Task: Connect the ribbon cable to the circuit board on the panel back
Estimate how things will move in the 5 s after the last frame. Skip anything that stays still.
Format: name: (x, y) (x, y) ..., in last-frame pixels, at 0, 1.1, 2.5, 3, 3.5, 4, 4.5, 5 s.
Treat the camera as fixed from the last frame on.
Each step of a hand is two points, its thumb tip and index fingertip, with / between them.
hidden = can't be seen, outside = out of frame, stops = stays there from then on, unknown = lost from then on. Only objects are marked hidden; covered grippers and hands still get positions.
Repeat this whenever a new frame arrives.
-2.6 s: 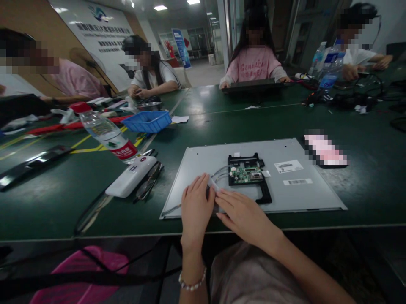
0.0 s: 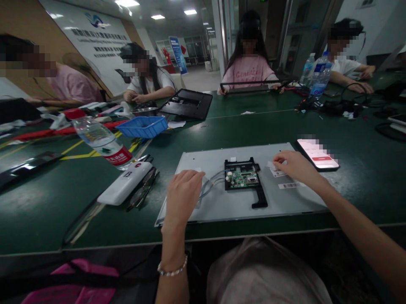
small white tape piece: (233, 160) (241, 152) (251, 155) (229, 158) stops
small white tape piece: (271, 165) hidden hidden hidden hidden (273, 162) (268, 166) (264, 178)
left hand: (201, 180)/(206, 177) (195, 185)/(203, 182) (229, 192)/(234, 155) (229, 192)/(232, 156) (228, 191)/(231, 156) (237, 188)/(240, 156) (256, 189)/(262, 169) (259, 190)/(266, 178)
right hand: (275, 163)/(273, 164) (247, 151)/(244, 153) (253, 154)/(250, 155) (235, 161)/(234, 165) (235, 162)/(231, 161) (276, 161)/(272, 158) (274, 166)/(270, 165) (266, 176)/(261, 176)

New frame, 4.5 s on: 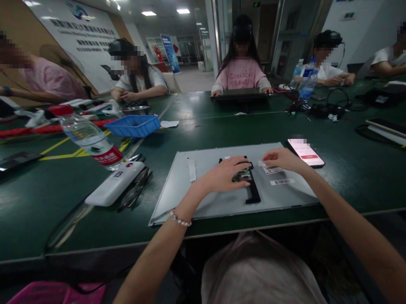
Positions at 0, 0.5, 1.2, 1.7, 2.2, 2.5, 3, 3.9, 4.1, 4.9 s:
long white tape strip: (192, 171) (192, 171) (192, 171) (192, 171) (197, 176) (199, 179) (203, 181) (210, 185) (202, 186) (203, 186)
small white tape piece: (261, 164) (257, 176) stops
left hand: (250, 185)/(255, 167) (252, 187)/(258, 175) (250, 185)/(258, 180) (250, 187)/(258, 178) (203, 179)/(208, 168) (196, 179)/(197, 179) (209, 186)/(210, 191) (197, 195)/(195, 184) (194, 195)/(193, 183) (204, 192)/(204, 186)
right hand: (266, 164)/(263, 163) (258, 174)/(254, 174) (258, 175)/(254, 173) (255, 169)/(254, 172) (257, 168)/(255, 170) (257, 167)/(255, 170) (246, 183)/(237, 176) (221, 197)/(216, 201) (214, 195)/(207, 196) (210, 212)/(206, 202)

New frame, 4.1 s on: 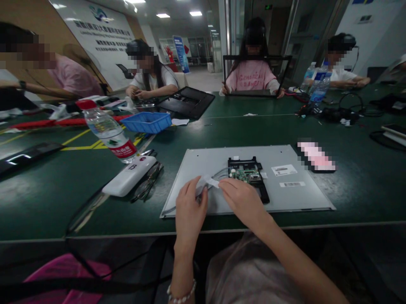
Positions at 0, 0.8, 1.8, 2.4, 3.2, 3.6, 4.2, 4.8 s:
long white tape strip: (212, 182) (213, 182) (212, 173) (205, 166) stops
small white tape piece: (236, 158) (236, 158) (236, 158) (236, 158) (235, 156) (235, 156) (262, 148) (265, 157)
small white tape piece: (264, 175) (264, 175) (264, 174) (275, 168) hidden hidden hidden hidden
left hand: (205, 190)/(204, 178) (214, 188)/(214, 182) (215, 188)/(219, 186) (208, 177)/(211, 178) (252, 185)/(250, 171) (252, 186)/(250, 172) (253, 186)/(251, 172) (231, 161)/(232, 145)
right hand: (225, 191)/(218, 191) (220, 207)/(216, 197) (266, 176)/(261, 170) (278, 162)/(274, 155) (240, 158)/(238, 159) (236, 159)/(234, 157) (262, 151)/(260, 152) (268, 160)/(264, 155)

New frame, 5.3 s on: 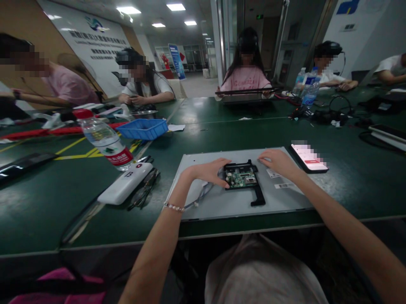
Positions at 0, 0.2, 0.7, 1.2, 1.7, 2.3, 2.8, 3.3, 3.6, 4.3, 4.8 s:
small white tape piece: (258, 161) (255, 157) (228, 159) (230, 161) stops
small white tape piece: hidden hidden hidden hidden hidden (270, 172) (259, 177) stops
left hand: (228, 188)/(233, 161) (228, 189)/(232, 159) (226, 188)/(230, 156) (226, 188)/(229, 157) (227, 189)/(231, 156) (247, 184)/(253, 165) (252, 181)/(258, 170) (255, 186)/(262, 182) (255, 186)/(262, 180) (207, 170)/(209, 161) (217, 166)/(223, 158)
right hand: (261, 160)/(257, 161) (258, 158)/(254, 158) (233, 161)/(231, 163) (234, 164)/(230, 165) (265, 159)/(262, 160) (275, 171)/(273, 171) (263, 176)/(259, 177) (262, 177)/(258, 177) (262, 177)/(259, 177) (262, 174)/(259, 173) (265, 177)/(262, 177)

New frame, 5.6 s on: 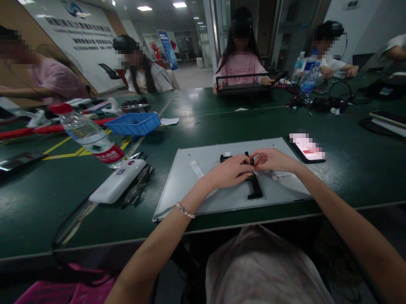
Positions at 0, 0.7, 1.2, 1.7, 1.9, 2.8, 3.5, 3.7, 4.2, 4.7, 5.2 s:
long white tape strip: (197, 170) (198, 170) (205, 180) (206, 183) (203, 183) (205, 184) (204, 181) (205, 182) (199, 175) (194, 169) (193, 169)
small white tape piece: (257, 171) (256, 171) (256, 171) (256, 171) (256, 171) (256, 171) (255, 170) (254, 171) (266, 161) hidden hidden
left hand: (251, 175)/(257, 173) (195, 165)/(197, 160) (200, 170)/(203, 170) (205, 175)/(207, 177) (203, 184)/(203, 180) (201, 175)/(201, 173) (203, 168)/(204, 167) (202, 168)/(204, 168) (195, 165)/(201, 168) (192, 160)/(198, 162) (198, 153)/(201, 149)
right hand: (257, 169)/(249, 161) (255, 161)/(247, 154) (251, 162)/(242, 157) (216, 203)/(207, 191) (208, 222)/(206, 197) (213, 220)/(210, 202) (258, 172)/(254, 167) (258, 171)/(253, 167) (266, 155)/(263, 150) (226, 156)/(225, 153) (228, 152)/(226, 155)

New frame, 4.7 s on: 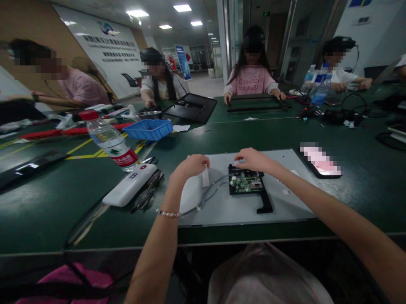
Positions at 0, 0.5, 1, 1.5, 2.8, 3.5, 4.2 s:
small white tape piece: (236, 162) (235, 162) (248, 163) (261, 164) (250, 163) stops
small white tape piece: hidden hidden hidden hidden hidden (277, 174) (267, 183)
left hand: (203, 167)/(209, 169) (209, 160)/(212, 157) (232, 166)/(234, 156) (243, 190)/(246, 160) (243, 191)/(246, 162) (255, 190)/(260, 167) (264, 195)/(266, 182)
right hand: (237, 165)/(236, 162) (238, 161)/(237, 164) (268, 164)/(264, 162) (266, 165)/(263, 164) (256, 163)/(253, 163) (279, 173)/(275, 172) (269, 181)/(270, 181)

